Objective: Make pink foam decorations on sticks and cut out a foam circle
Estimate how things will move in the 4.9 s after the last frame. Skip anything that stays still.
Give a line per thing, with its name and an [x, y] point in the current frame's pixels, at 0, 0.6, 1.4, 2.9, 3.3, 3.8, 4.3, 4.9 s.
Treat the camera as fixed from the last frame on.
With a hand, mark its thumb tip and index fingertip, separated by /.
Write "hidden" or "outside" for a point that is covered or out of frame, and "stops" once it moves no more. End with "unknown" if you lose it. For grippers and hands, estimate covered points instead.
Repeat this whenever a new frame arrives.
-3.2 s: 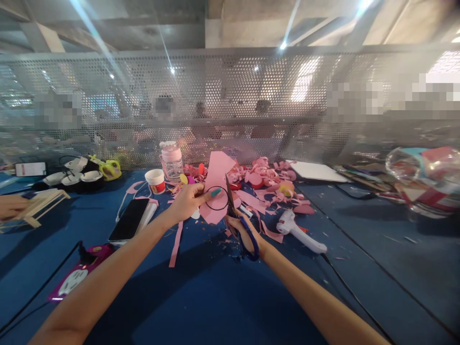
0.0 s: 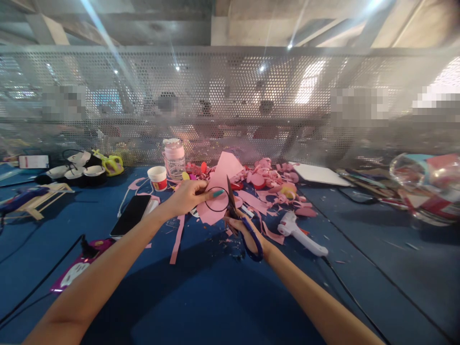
left hand: [217, 194]/[198, 196] [217, 194]/[199, 198] [216, 194]/[199, 198] [214, 196]/[199, 200] [214, 197]/[197, 199] [214, 200]/[194, 197] [217, 196]/[211, 199] [220, 196]/[199, 196]

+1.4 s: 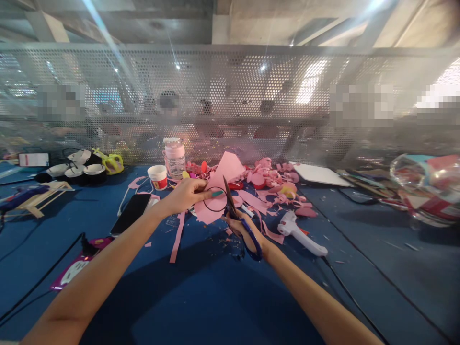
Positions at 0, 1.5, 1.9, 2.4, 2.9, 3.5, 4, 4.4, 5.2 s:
left hand: [216, 193]/[199, 197] [214, 196]/[200, 199] [214, 197]/[197, 198] [215, 200]/[195, 196] [217, 195]/[211, 198] [220, 195]/[200, 195] [220, 196]/[204, 197] unknown
right hand: [222, 218]/[228, 222] [223, 219]/[228, 223] [222, 220]/[226, 223] [220, 221]/[228, 226] [227, 213]/[229, 220] stops

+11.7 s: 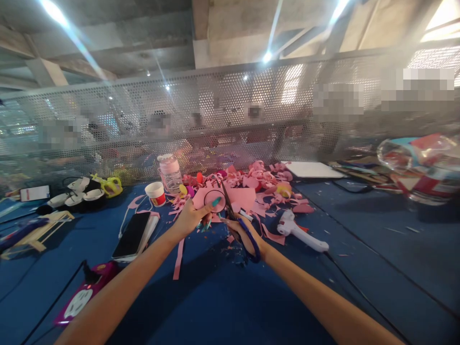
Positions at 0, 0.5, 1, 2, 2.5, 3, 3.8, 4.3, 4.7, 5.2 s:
pink foam sheet with a drawn black circle: [215, 199] [214, 199] [214, 201] [212, 201] [211, 202] [210, 202] [208, 204] [208, 206] stops
left hand: [218, 202]/[209, 215] [217, 201]/[209, 210] [217, 203]/[207, 213] [215, 203]/[209, 210] [214, 203]/[211, 206] [213, 205]/[204, 212] [209, 209]/[198, 215] [210, 211]/[200, 215] unknown

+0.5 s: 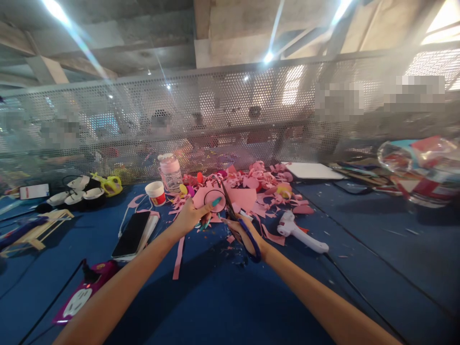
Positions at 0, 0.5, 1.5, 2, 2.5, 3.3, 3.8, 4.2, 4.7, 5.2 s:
pink foam sheet with a drawn black circle: [215, 199] [214, 201] [212, 201] [211, 202] [210, 202] [209, 204] [208, 206] stops
left hand: [218, 201]/[210, 210] [218, 203]/[208, 213] [215, 203]/[209, 210] [214, 203]/[211, 206] [213, 205]/[205, 211] [209, 209]/[198, 215] [211, 211]/[200, 215] unknown

